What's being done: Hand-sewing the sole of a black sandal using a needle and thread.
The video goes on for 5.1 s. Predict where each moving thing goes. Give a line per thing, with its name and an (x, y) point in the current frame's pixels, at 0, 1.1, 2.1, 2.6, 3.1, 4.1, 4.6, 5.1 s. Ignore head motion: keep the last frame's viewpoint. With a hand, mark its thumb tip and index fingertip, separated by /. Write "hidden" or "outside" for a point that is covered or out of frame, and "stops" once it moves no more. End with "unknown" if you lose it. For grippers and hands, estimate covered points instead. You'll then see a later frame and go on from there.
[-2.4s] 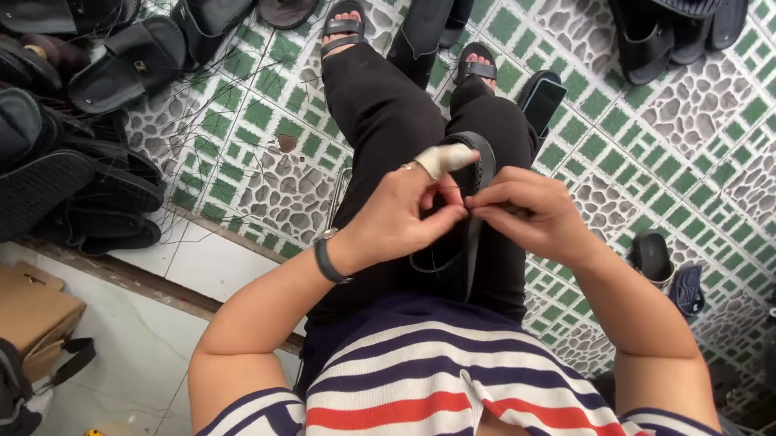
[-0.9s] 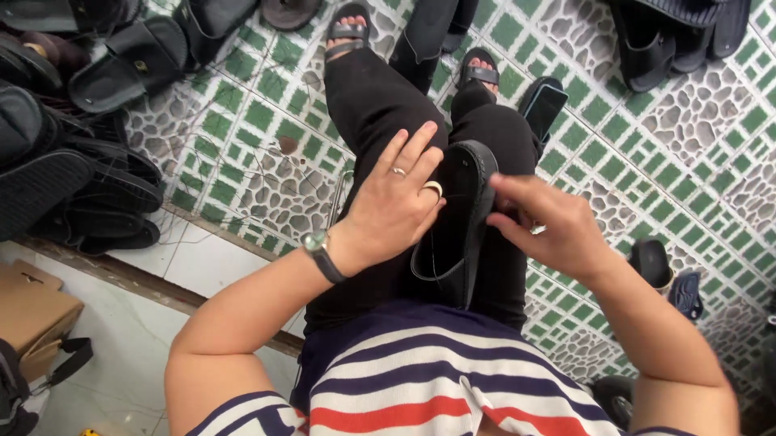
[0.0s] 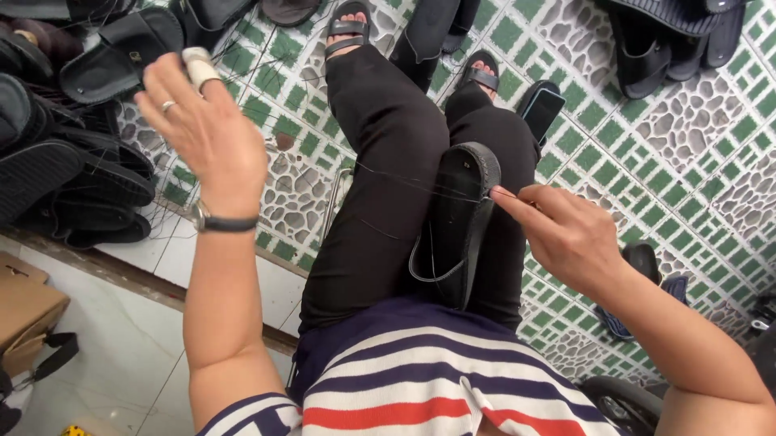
black slide sandal: (453, 225) (458, 241) (461, 235) (460, 226) (455, 214) (455, 214) (455, 233) (459, 245)
wooden-handled sewing awl: (509, 202) (483, 190) (535, 210) hidden hidden (505, 193) (498, 194) (491, 195)
black sewing thread: (394, 179) (440, 267) (495, 202) (469, 201) (380, 141) (420, 143) (392, 136) (392, 143)
left hand: (238, 105)/(232, 74) (463, 188)/(452, 192) (494, 211)/(466, 185) (461, 219)/(473, 163) (314, 97)/(298, 81) (328, 78)/(324, 65) (476, 212)/(476, 171) (488, 227)/(458, 191)
right hand: (526, 206)/(498, 186) (505, 213)/(502, 182) (535, 219)/(524, 195) (498, 218)/(492, 224) unknown

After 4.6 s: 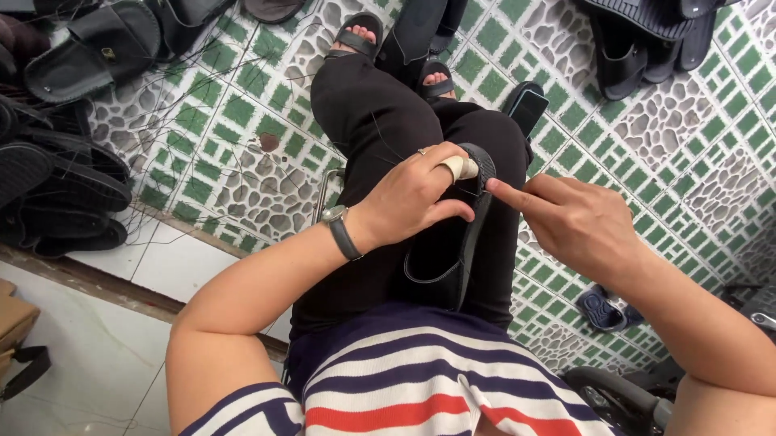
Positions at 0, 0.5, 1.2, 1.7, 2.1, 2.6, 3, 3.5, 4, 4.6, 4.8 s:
black slide sandal: (449, 236) (453, 249) (439, 262) (453, 243) (451, 246) (483, 229) (468, 240) (470, 225) (459, 234) (531, 242) (509, 233)
wooden-handled sewing awl: (492, 198) (485, 198) hidden hidden outside (527, 205) (571, 194) (610, 197) (646, 199) (580, 256) (546, 253)
black sewing thread: (386, 139) (343, 169) (344, 167) (495, 220) (514, 184) (600, 143) (543, 162) (495, 177) (468, 268) outside outside
left hand: (471, 216)/(470, 174) (483, 231)/(453, 195) (486, 214)/(489, 195) (460, 226)/(480, 159) (306, 119)/(287, 116) (500, 149)/(519, 143) (503, 203)/(520, 160) (442, 183)/(443, 110) (492, 229)/(478, 143) (534, 263)/(573, 199) (489, 244)/(551, 207)
right hand: (531, 203)/(493, 181) (503, 206)/(499, 192) (563, 220)/(515, 186) (486, 218)/(478, 207) outside (544, 179)/(511, 161) (534, 188)/(526, 158) (546, 191)/(510, 172) (539, 204)/(503, 171) (564, 249)/(566, 230) (525, 248)/(539, 232)

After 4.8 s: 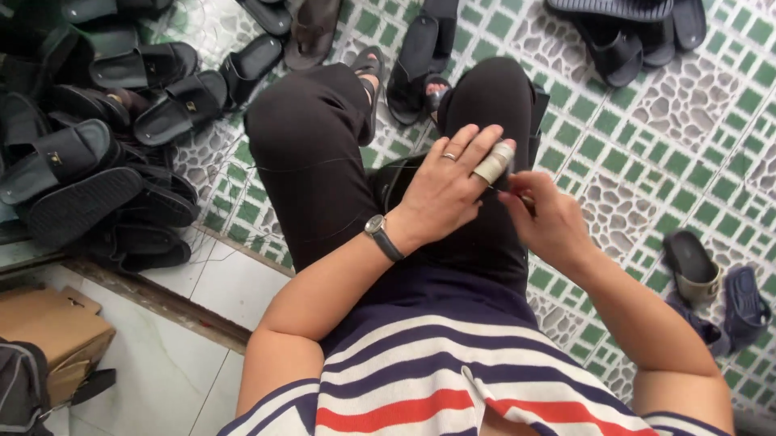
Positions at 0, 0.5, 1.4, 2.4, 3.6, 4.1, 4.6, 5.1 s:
black slide sandal: (491, 194) (461, 161) (454, 154) (454, 154) (460, 164) (455, 163) (455, 163) (449, 171)
wooden-handled sewing awl: (521, 200) (471, 170) (481, 165) (478, 195) (503, 214) (600, 252) (671, 278) (481, 220)
black sewing thread: (339, 162) (374, 94) (429, 133) (307, 267) (465, 188) (463, 154) (403, 146) (377, 141)
left hand: (473, 204)/(509, 150) (468, 190)/(449, 166) (420, 174)/(415, 180) (452, 213)/(465, 195) (460, 216)/(470, 179) (439, 199)/(448, 167) (341, 131)/(334, 133) (445, 193)/(440, 201)
right hand: (501, 198)/(512, 182) (482, 180)/(489, 161) (482, 182)/(486, 152) (483, 207)/(483, 182) (478, 213)/(471, 203) (469, 191)/(465, 183) (622, 261)/(672, 275) (488, 200)/(480, 185)

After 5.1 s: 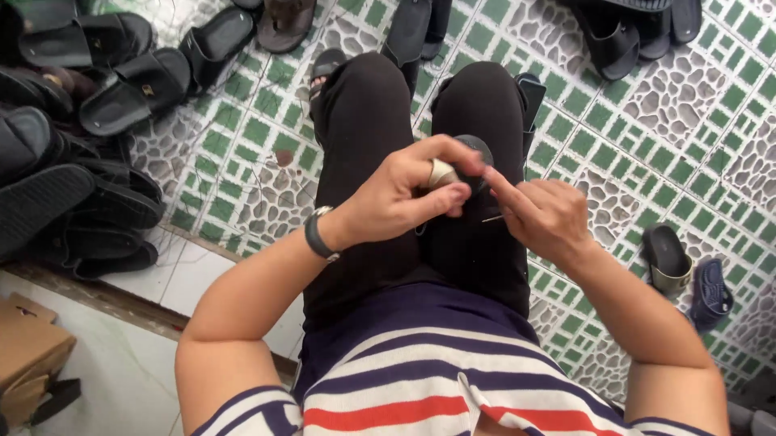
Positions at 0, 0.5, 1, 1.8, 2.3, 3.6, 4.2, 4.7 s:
black slide sandal: (467, 170) (460, 154) (471, 164) (474, 182) (482, 193) stops
wooden-handled sewing awl: (495, 218) (557, 207) (566, 216) (578, 227) hidden hidden (494, 240) (596, 197)
black sewing thread: (436, 176) (504, 183) (371, 130) (378, 151) hidden (457, 212) (450, 207) (494, 151)
left hand: (465, 197)/(457, 205) (483, 198)/(453, 189) (464, 199)/(472, 124) (479, 221)/(482, 144) (469, 242)/(488, 216) (448, 232)/(429, 205) (449, 209)/(437, 213) (446, 161)/(455, 185)
right hand: (502, 196)/(493, 180) (525, 194)/(523, 163) (518, 191)/(497, 170) (500, 201)/(492, 182) (497, 224)/(495, 202) (536, 280)/(543, 282) (504, 213)/(487, 193) (506, 216)/(476, 195)

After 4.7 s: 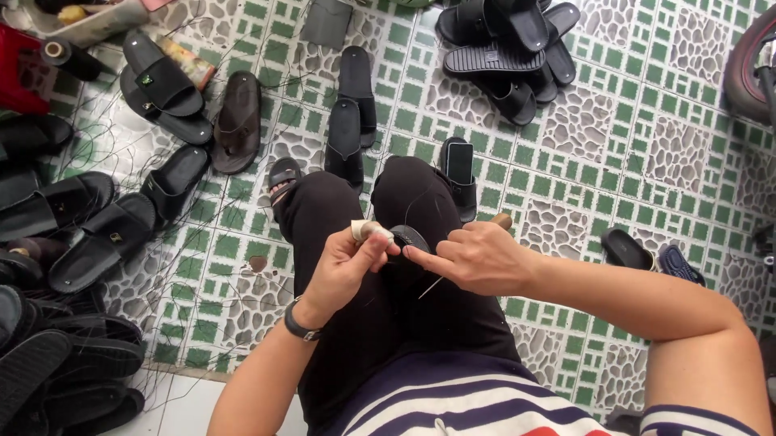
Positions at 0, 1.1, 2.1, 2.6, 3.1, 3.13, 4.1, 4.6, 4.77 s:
black slide sandal: (407, 246) (397, 221) (400, 223) (398, 220) (398, 226) (398, 226) (397, 216) (397, 224) (405, 229)
wooden-handled sewing awl: (495, 225) hidden (409, 234) (447, 245) (610, 259) (606, 258) (458, 230) (513, 221) (532, 218)
black sewing thread: (410, 212) (313, 227) (326, 241) (319, 245) (380, 229) (366, 227) (423, 222) (319, 223) (313, 226)
left hand: (375, 229)/(389, 245) (417, 257)/(393, 190) (403, 242)/(396, 223) (416, 244)/(396, 217) (336, 227)/(330, 228) (310, 221)/(307, 223) (399, 233)/(395, 224) (405, 252)/(390, 222) (415, 255)/(396, 223)
right hand: (437, 258)/(409, 248) (449, 228)/(420, 221) (432, 241)/(420, 225) (437, 250)/(430, 244) (615, 199)/(627, 237) (627, 203)/(628, 236) (447, 245)/(432, 213) (454, 230)/(423, 219) (458, 234)/(424, 221)

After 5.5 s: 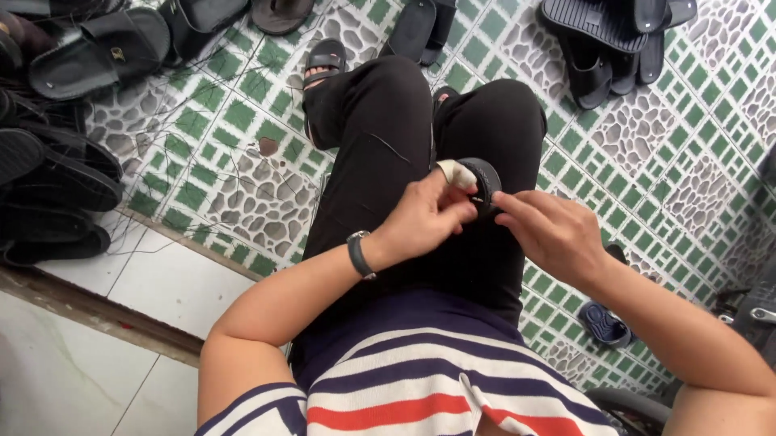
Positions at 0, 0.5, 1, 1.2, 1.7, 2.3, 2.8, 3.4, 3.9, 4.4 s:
black slide sandal: (478, 188) (478, 166) (475, 186) (478, 186) (481, 192) (475, 184) (483, 193) (451, 202) stops
wooden-handled sewing awl: (483, 201) (511, 196) (498, 198) (493, 199) (482, 202) (482, 197) (528, 237) (496, 232) (662, 270) (510, 228)
black sewing thread: (388, 148) (461, 172) (385, 143) (386, 141) (386, 151) (385, 149) (479, 203) (399, 185) (439, 217) (473, 205)
left hand: (477, 212)/(479, 187) (419, 185)/(454, 124) (476, 210)/(482, 158) (475, 210)/(484, 161) (489, 220)/(474, 177) (484, 219)/(483, 182) (483, 218)/(503, 166) (448, 245)/(465, 191) (379, 196)/(372, 192) (458, 205)/(436, 209)
right hand: (504, 217)/(499, 194) (545, 208)/(522, 182) (528, 214)/(499, 185) (537, 218)/(500, 190) (514, 215)/(497, 196) (513, 217)/(498, 192) (509, 236)/(502, 230) (502, 245)/(509, 247) (725, 244)/(702, 230) (513, 224)/(503, 196)

